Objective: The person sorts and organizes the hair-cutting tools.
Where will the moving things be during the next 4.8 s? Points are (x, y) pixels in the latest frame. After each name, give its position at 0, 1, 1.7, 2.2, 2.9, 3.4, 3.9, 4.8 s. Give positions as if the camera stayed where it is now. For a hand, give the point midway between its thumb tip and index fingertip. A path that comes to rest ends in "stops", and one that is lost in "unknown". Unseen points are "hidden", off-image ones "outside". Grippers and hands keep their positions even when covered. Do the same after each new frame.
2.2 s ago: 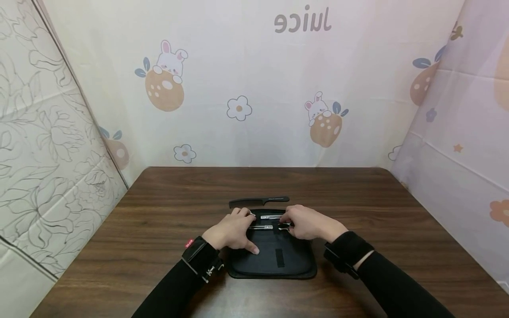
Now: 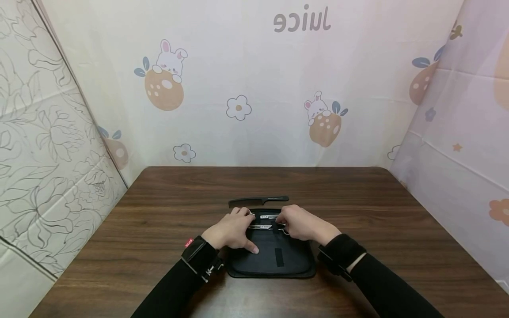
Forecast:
right hand: (288, 225) (288, 225) (288, 226) (288, 225) (279, 214) (274, 206) (273, 203) (271, 200)

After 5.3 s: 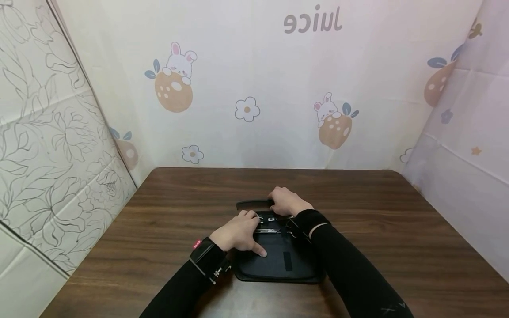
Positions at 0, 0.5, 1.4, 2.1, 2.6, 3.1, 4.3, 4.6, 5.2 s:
black comb with handle: (266, 203) (266, 204) (270, 202) (277, 199) (280, 199) (277, 200) (277, 205) stops
right hand: (277, 204) (277, 208) (285, 206) (291, 204) (294, 205) (291, 207) (294, 212) stops

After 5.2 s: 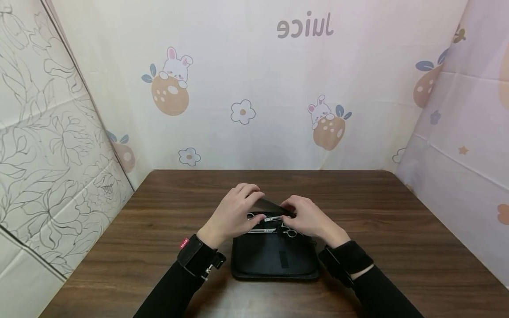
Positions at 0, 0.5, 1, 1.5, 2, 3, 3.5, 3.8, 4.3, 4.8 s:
black comb with handle: (273, 207) (272, 211) (271, 214) (270, 216) (270, 217) (268, 221) (267, 223) (266, 225) (262, 229) (258, 235)
left hand: (272, 207) (274, 209) (275, 213) (274, 218) (274, 221) (268, 224) (261, 224) (259, 227) (258, 233) (254, 237)
right hand: (289, 215) (285, 217) (282, 219) (280, 221) (280, 222) (292, 221) (295, 229) (295, 233) (295, 237) (294, 238)

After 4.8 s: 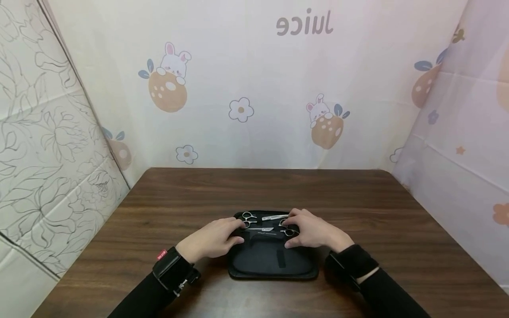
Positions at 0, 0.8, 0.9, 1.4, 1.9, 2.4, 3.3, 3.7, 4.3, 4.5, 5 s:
black comb with handle: (256, 234) (251, 237) (251, 238) (250, 241) (249, 244) (249, 244) (244, 247) (245, 251) (246, 254) (247, 254) (251, 255)
left hand: (252, 235) (248, 239) (247, 240) (247, 243) (246, 245) (246, 247) (241, 248) (242, 253) (244, 257) stops

